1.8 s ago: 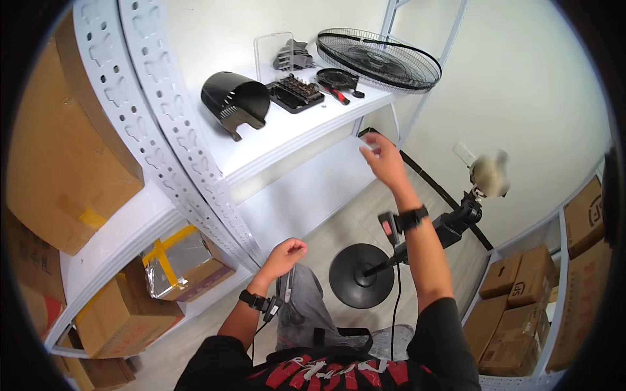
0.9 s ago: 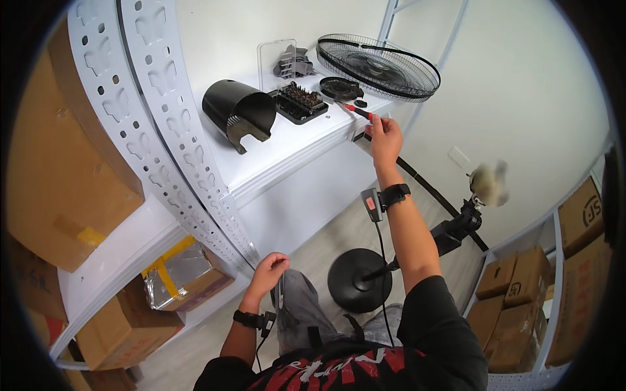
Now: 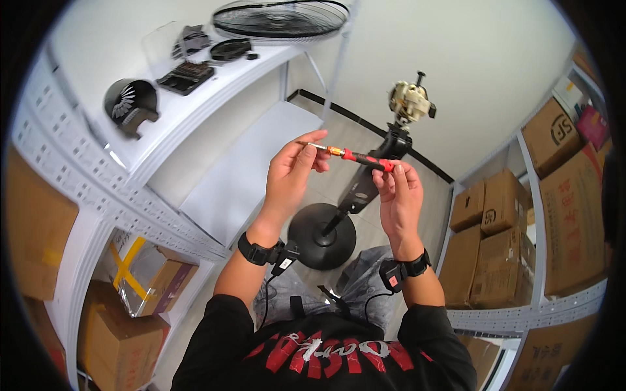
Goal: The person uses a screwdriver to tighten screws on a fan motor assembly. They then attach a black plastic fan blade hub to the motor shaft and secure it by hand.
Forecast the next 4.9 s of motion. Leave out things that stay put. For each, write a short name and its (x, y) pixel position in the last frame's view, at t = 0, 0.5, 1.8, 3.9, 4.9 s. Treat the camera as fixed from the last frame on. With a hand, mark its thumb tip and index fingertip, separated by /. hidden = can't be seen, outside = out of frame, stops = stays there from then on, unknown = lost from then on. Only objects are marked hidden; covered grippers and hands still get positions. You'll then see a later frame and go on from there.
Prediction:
red and black screwdriver: (360, 158) (413, 182) (472, 180) (479, 164) (454, 153)
fan motor assembly on black stand: (410, 102) (410, 102) (404, 103) (421, 115) (420, 117)
left hand: (310, 145)/(323, 135) (365, 150)/(379, 155) (394, 66)/(395, 84) (411, 142)/(422, 80) (414, 137)/(429, 90)
right hand: (399, 167)/(391, 163) (419, 202)/(426, 188) (463, 186)/(467, 180) (458, 170)/(471, 163) (440, 164)/(451, 153)

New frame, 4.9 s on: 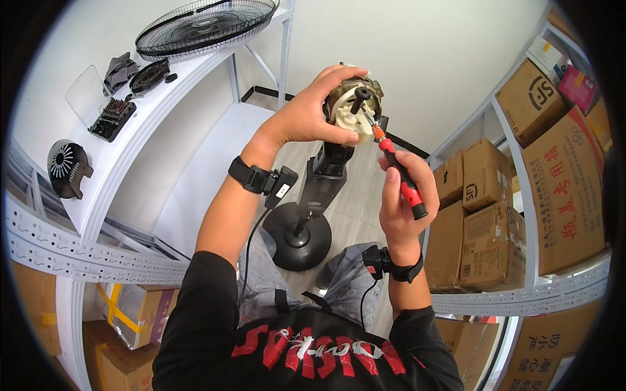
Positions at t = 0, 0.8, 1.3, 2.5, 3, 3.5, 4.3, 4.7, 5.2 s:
red and black screwdriver: (395, 162) (389, 164) (394, 166) (397, 160) (406, 156) (413, 153) (404, 152) (402, 157) (406, 157)
left hand: (351, 137)/(365, 73) (351, 138)/(363, 72) (355, 141)/(366, 73) (356, 137)/(364, 72) (366, 140)/(370, 73) (367, 138)/(368, 73) (356, 137)/(362, 73) stops
right hand: (386, 169)/(398, 155) (378, 176)/(386, 160) (395, 184)/(395, 162) (392, 184)/(406, 169) (413, 176)/(416, 165) (427, 168)/(433, 154) (413, 174)/(424, 157) (405, 180)/(419, 162) (408, 176)/(421, 161)

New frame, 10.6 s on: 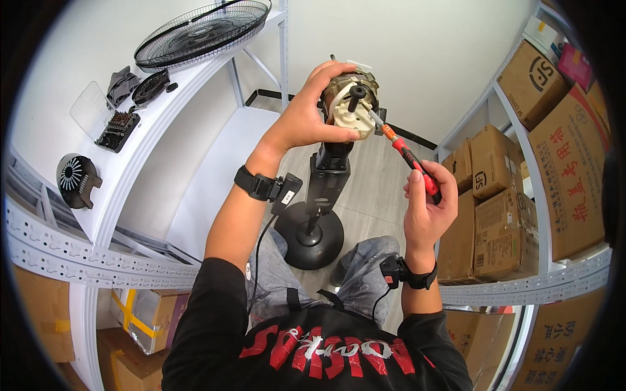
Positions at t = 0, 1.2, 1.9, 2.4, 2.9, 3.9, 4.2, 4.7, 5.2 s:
right hand: (413, 173)/(423, 164) (407, 174)/(419, 166) (407, 173)/(416, 163) (407, 172)/(419, 160) (408, 174)/(418, 162) (409, 175)/(419, 164) (399, 176)/(406, 160) (411, 166)/(415, 154) (410, 161)/(419, 144)

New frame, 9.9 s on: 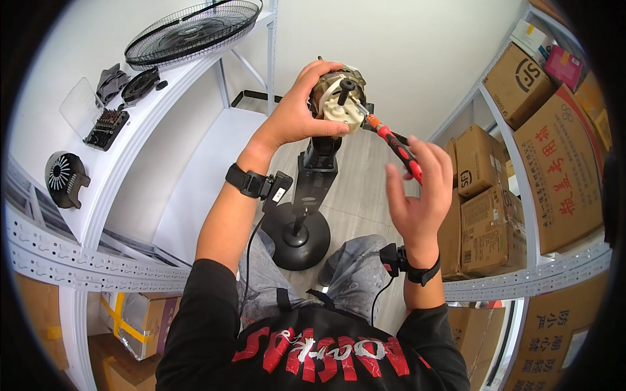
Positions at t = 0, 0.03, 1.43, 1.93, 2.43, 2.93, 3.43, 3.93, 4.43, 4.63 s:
red and black screwdriver: (393, 143) (394, 143) (397, 147) (399, 142) (395, 149) (414, 158) (414, 155) (413, 157) (411, 151) (411, 151)
fan motor assembly on black stand: (339, 100) (340, 100) (340, 101) (340, 101) (341, 101) (339, 100) (335, 89) stops
left hand: (347, 131)/(342, 69) (347, 131)/(342, 69) (349, 133)/(344, 70) (348, 133)/(343, 70) (348, 132)/(343, 70) (348, 133)/(338, 67) (344, 103)/(334, 63) (349, 109)/(330, 62) (343, 103)/(324, 59) (340, 102)/(320, 61)
right hand: (402, 159)/(408, 146) (402, 159)/(408, 146) (405, 164)/(412, 155) (406, 162)/(413, 153) (405, 168)/(411, 158) (419, 176)/(432, 166) (421, 177)/(436, 164) (416, 178)/(432, 166) (415, 171)/(431, 160) (416, 171)/(432, 160)

